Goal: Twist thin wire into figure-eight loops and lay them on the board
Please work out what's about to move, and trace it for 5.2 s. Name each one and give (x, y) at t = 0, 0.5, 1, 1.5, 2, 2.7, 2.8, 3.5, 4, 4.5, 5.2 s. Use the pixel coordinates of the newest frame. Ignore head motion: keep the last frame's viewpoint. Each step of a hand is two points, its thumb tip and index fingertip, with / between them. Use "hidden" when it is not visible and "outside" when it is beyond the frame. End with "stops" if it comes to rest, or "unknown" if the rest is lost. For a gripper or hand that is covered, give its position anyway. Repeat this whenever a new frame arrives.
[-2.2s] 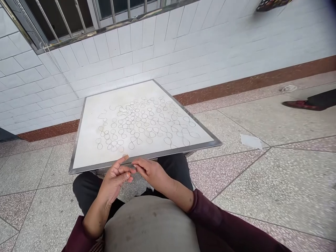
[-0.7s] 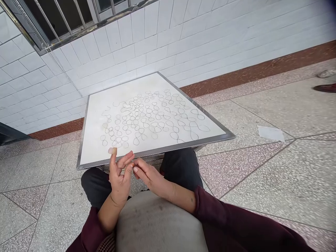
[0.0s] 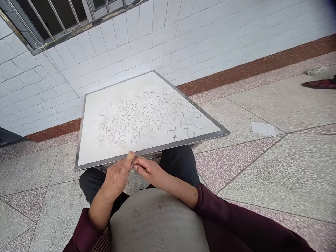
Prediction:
thin wire piece: (132, 165) (136, 158) (139, 151) (137, 146) (136, 151) (148, 151) (149, 152) (152, 151) (153, 156) (151, 162) (153, 155)
left hand: (130, 167)/(133, 153) (133, 166)/(144, 153) (137, 154)/(123, 139) (133, 145)/(121, 135) (137, 150)/(130, 137) (148, 152)/(135, 139) (149, 154)/(135, 140) (154, 154)/(144, 141) (156, 157)/(148, 143) (155, 164)/(148, 148) (158, 156)/(151, 145)
right hand: (135, 166)/(135, 170) (135, 160)/(138, 165) (140, 146)/(140, 151) (139, 142)/(139, 147) (138, 147)/(137, 149) (148, 145)/(150, 150) (149, 146)/(151, 151) (152, 147)/(153, 151) (155, 153)/(153, 154) (152, 159)/(149, 162) (155, 152)/(154, 156)

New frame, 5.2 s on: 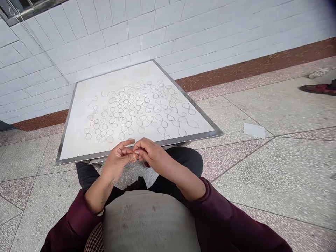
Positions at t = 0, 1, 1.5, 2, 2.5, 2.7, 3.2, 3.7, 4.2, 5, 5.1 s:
thin wire piece: (134, 153) (137, 145) (128, 149) (126, 155) (126, 156) (127, 155) (122, 148) (119, 151) (123, 151) (125, 157) (125, 159)
left hand: (139, 154)/(135, 141) (138, 144)/(135, 134) (128, 149)/(125, 137) (127, 156)/(124, 145) (126, 156)/(124, 145) (127, 157)/(124, 147) (118, 151)/(114, 141) (115, 150)/(112, 142) (110, 149)/(107, 140) (120, 160)/(120, 147) (121, 161)/(121, 147)
right hand: (137, 150)/(136, 154) (138, 140)/(137, 145) (128, 142)/(129, 149) (126, 147)/(128, 154) (127, 148)/(127, 146) (129, 148)/(129, 146) (128, 146)/(126, 149) (121, 159)/(121, 159) (126, 156)/(128, 155) (132, 149)/(126, 143) (132, 149)/(128, 145)

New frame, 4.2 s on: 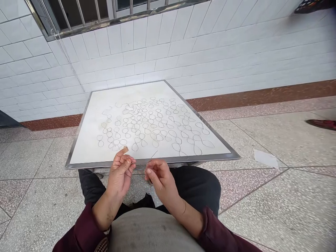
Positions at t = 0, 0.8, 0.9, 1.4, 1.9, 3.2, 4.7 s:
thin wire piece: (144, 162) (146, 169) (146, 170) (138, 176) (139, 174) (143, 171) (139, 177)
left hand: (132, 158)/(127, 149) (143, 171)/(140, 157) (143, 172)/(141, 157) (145, 177)/(143, 163) (144, 177)/(141, 161) (142, 171)/(138, 157) (141, 178)/(142, 161)
right hand: (147, 168)/(148, 167) (155, 161)/(147, 155) (155, 162)/(149, 156) (152, 174)/(140, 171) (153, 174)/(140, 172) (150, 164)/(145, 167) (138, 174)/(139, 178)

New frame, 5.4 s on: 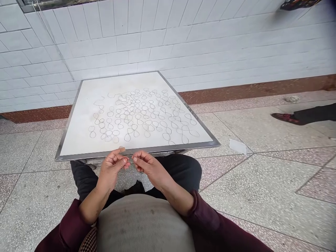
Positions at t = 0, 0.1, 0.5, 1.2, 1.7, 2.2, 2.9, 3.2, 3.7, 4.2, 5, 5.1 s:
right hand: (132, 157)/(133, 160) (133, 157)/(133, 160) (132, 159)/(132, 159) (130, 161)/(131, 157) (129, 161)/(130, 162) (129, 161)/(131, 162) (129, 160)/(130, 163) (128, 162)/(130, 164) (128, 162)/(131, 164) (128, 162)/(130, 166) (132, 153)/(134, 156) (132, 154)/(134, 156)

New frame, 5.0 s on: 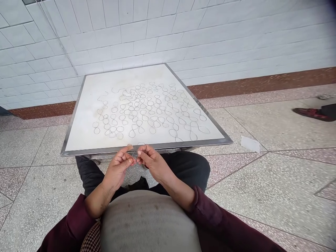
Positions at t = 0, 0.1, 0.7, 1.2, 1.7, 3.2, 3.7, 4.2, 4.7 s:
left hand: (134, 158)/(132, 148) (134, 158)/(132, 147) (133, 157)/(129, 143) (133, 157)/(130, 147) (135, 160)/(134, 151) (129, 154)/(126, 146) (131, 157)/(128, 147) (129, 154)/(126, 145) (130, 154)/(126, 146)
right hand: (137, 150)/(139, 153) (136, 150)/(138, 153) (136, 152)/(138, 154) (135, 157)/(137, 160) (136, 160)/(136, 157) (133, 156)/(132, 154) (134, 151)/(132, 153) (136, 154)/(135, 153) (136, 151)/(137, 154)

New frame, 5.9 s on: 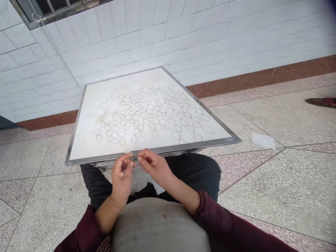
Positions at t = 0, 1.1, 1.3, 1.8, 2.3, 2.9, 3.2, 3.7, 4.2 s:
thin wire piece: (135, 161) (132, 159) (132, 158) (133, 160) (130, 161) (126, 166) (126, 167) stops
left hand: (133, 161)/(130, 155) (130, 160)/(132, 155) (129, 161)/(133, 155) (129, 161)/(132, 154) (126, 159)/(123, 148) (126, 162)/(125, 151) (126, 162)/(126, 153) stops
right hand: (138, 158)/(139, 160) (132, 157)/(129, 161) (132, 156)/(130, 161) (133, 157)/(130, 162) (137, 163)/(132, 160) (135, 171)/(126, 173) (134, 173)/(125, 174) (132, 172)/(125, 175) (132, 173)/(127, 177)

